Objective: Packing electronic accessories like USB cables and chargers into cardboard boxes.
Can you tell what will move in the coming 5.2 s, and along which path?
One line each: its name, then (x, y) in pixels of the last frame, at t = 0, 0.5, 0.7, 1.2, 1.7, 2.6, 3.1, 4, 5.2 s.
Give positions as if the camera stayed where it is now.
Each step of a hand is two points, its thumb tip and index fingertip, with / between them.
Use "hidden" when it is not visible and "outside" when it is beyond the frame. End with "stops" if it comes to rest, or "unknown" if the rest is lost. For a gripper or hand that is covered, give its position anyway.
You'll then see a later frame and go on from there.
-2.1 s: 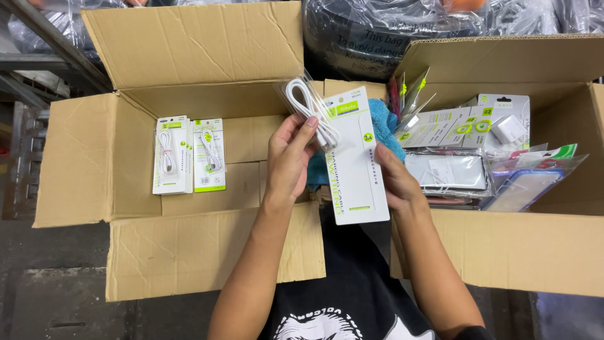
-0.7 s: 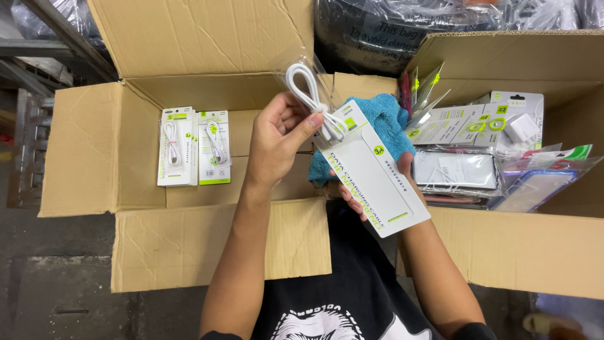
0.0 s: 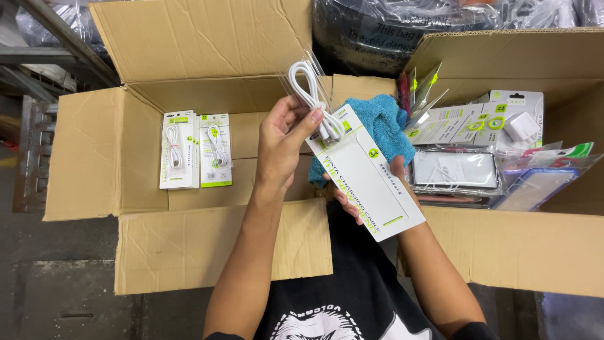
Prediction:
white and green cable backing card: (365, 173) (372, 173) (380, 172) (394, 164) (403, 167) (393, 147) (392, 137) (389, 135) (476, 87)
white cable in clear blister: (314, 100) (330, 108) (349, 108) (385, 102) (397, 110) (403, 123) (409, 129) (407, 146) (512, 101)
left hand: (319, 114)/(316, 101) (335, 118)/(333, 109) (352, 118)/(348, 109) (393, 115)/(390, 102) (399, 122)/(365, 73) (405, 137)/(384, 91) (412, 141)/(393, 93) (415, 160)/(400, 105) (492, 105)/(492, 89)
right hand: (408, 160)/(329, 177) (419, 157)/(336, 175) (429, 151)/(345, 172) (453, 143)/(369, 158) (465, 150)/(379, 163) (444, 123)/(384, 138) (439, 116)/(383, 129) (431, 118)/(380, 121) (504, 124)/(550, 65)

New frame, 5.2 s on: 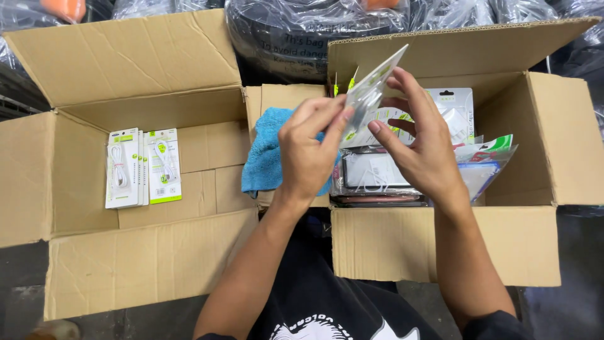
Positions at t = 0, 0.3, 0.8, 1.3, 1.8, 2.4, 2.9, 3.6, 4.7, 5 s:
white and green cable backing card: (372, 91) (379, 108) (371, 118) (370, 111) stops
white cable in clear blister: (368, 106) (379, 117) hidden hidden hidden hidden hidden hidden hidden hidden
white and green cable backing card: (163, 166) (163, 166) (163, 166) (163, 166) (163, 166) (163, 166) (163, 166) (173, 168) (200, 170) (204, 171)
white cable in clear blister: (164, 162) (164, 162) (164, 162) (164, 162) (164, 162) (164, 162) (164, 162) (175, 165) (200, 165) (202, 165)
blue cleaning cloth: (270, 151) (270, 151) (270, 151) (270, 151) (280, 155) (295, 149) (283, 145) (327, 141) stops
left hand: (347, 111)/(344, 96) (360, 134)/(364, 115) (351, 146)/(364, 116) (284, 140)/(265, 112) (254, 152)/(257, 135) (264, 156)/(264, 147) (210, 157)/(206, 146) (176, 173)/(173, 181) (190, 169)/(190, 171) (193, 170)/(191, 175)
right hand: (371, 127)/(395, 68) (365, 135)/(409, 76) (363, 145)/(387, 103) (333, 168)/(335, 150) (275, 172)/(295, 127) (267, 155)/(285, 142) (216, 158)/(223, 132) (178, 166)/(186, 168) (204, 172)/(210, 178) (205, 177)/(210, 176)

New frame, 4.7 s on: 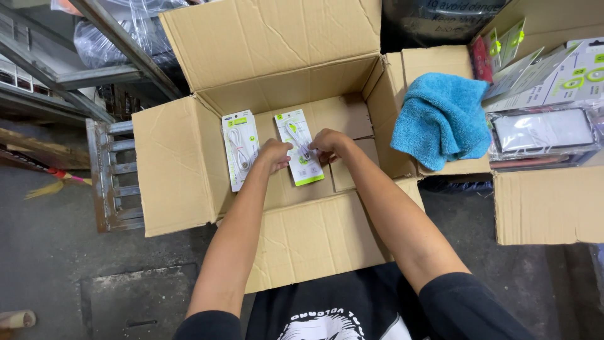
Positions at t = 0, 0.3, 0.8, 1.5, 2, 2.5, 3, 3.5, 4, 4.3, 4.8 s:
white and green cable backing card: (299, 147) (301, 148) (299, 140) (415, 99) (459, 102) (496, 103) (515, 125) (531, 119) (539, 116) stops
white cable in clear blister: (298, 142) (299, 142) (293, 132) (403, 89) (448, 92) (485, 94) (501, 116) (514, 114) (522, 114) (523, 113) (517, 126)
round green sticker: hidden hidden hidden (422, 61) (470, 65) (512, 63) (521, 90) (552, 83) (557, 86) (554, 85) (560, 70)
left hand: (292, 146)/(289, 148) (293, 147)/(290, 152) (293, 137)/(289, 138) (406, 102)/(400, 96) (456, 104)/(447, 102) (500, 108)/(482, 96) (518, 104)/(522, 81) (541, 99)/(545, 77) (548, 99)/(548, 80) (548, 96)/(544, 83) (541, 69)/(535, 67)
right hand: (308, 148)/(314, 154) (309, 153)/(311, 152) (308, 145)/(310, 144) (438, 101)/(428, 90) (481, 103)/(473, 97) (511, 113)/(506, 93) (519, 136)/(518, 105) (535, 135)/(543, 97) (547, 134)/(563, 93) (547, 133)/(566, 92) (558, 133)/(575, 93)

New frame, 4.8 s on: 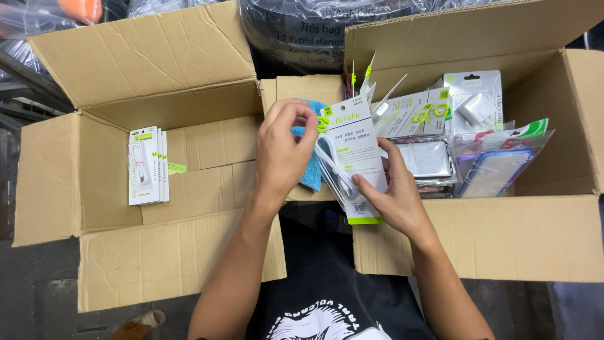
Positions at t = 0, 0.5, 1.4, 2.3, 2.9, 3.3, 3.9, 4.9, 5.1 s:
white and green cable backing card: (354, 160) (357, 171) (344, 162) (334, 156) (335, 158) (344, 159) (333, 173) (356, 177) (358, 176)
white cable in clear blister: (335, 167) (335, 186) (321, 176) (321, 169) (329, 166) (287, 140) (302, 143) (276, 108) (283, 109)
round green sticker: (322, 124) (307, 131) (307, 132) (307, 132) (307, 132) (307, 132) hidden hidden hidden
left hand: (315, 120)/(311, 118) (301, 126)/(298, 121) (305, 164)/(286, 139) (310, 175)/(313, 153) (325, 181)/(326, 167) (282, 154)/(294, 145) (291, 154)/(303, 148) (283, 124)/(272, 94) (290, 123)/(272, 86)
right hand: (355, 178)/(373, 139) (359, 185)/(370, 150) (343, 177)/(347, 148) (327, 178)/(336, 148) (330, 177)/(339, 148) (341, 170)/(345, 145) (317, 203)/(326, 149) (398, 161)/(327, 165) (401, 158)/(329, 161)

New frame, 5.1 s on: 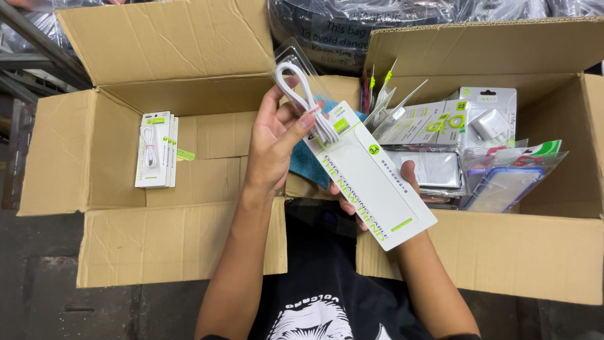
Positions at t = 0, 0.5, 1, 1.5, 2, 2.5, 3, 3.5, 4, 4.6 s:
white and green cable backing card: (371, 176) (366, 174) (363, 176) (363, 174) (363, 170) (362, 169) (359, 171) (349, 158) (347, 155) (338, 133)
white cable in clear blister: (305, 102) (302, 104) (313, 108) (318, 113) (329, 120) (328, 123) (327, 131) (318, 117) (322, 122) (328, 127)
left hand: (311, 116)/(296, 78) (310, 114)/(291, 85) (319, 118)/(305, 89) (321, 122)/(315, 104) (336, 134)/(325, 107) (338, 141)/(283, 89) (337, 150)/(303, 97) (333, 147)/(293, 82) (333, 153)/(310, 87) (339, 162)/(308, 86)
right hand: (416, 161)/(343, 158) (410, 176)/(339, 161) (410, 168)/(334, 165) (410, 164)/(337, 159) (406, 158)/(338, 154) (405, 159)/(338, 153) (401, 161)/(336, 153) (383, 146)/(325, 139) (381, 140)/(327, 136) (372, 118)/(330, 114)

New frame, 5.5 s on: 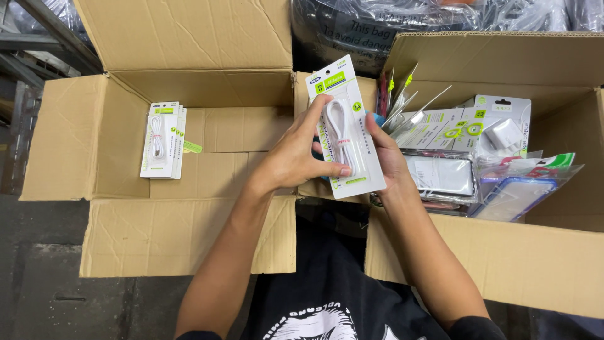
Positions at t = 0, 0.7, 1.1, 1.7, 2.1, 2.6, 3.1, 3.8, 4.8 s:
white and green cable backing card: (345, 127) (332, 132) (335, 131) (369, 120) (395, 117) (399, 164) (395, 173) (402, 159) (397, 181)
white cable in clear blister: (341, 138) (336, 148) (336, 149) (374, 135) (401, 136) (399, 177) (394, 187) stops
blue cleaning cloth: (321, 151) (321, 151) (321, 151) (321, 151) (321, 151) (321, 151) (321, 151) (321, 151) (335, 136)
round green sticker: hidden hidden hidden hidden hidden (337, 128) (337, 128) (337, 128) (318, 127)
left hand: (347, 175)/(330, 97) (317, 135)/(322, 138) (319, 133)/(303, 102) (355, 121)/(336, 81) (379, 129)/(371, 120) (383, 153)/(379, 147) (383, 163)/(381, 146) (383, 154)/(383, 125) (317, 128)/(319, 117)
right hand: (372, 114)/(338, 112) (350, 145)/(346, 134) (337, 167)/(361, 126) (372, 160)/(387, 110) (405, 156)/(430, 114) (410, 186)/(425, 171) (408, 185)/(423, 183) (411, 156)/(426, 134) (325, 157)/(331, 148)

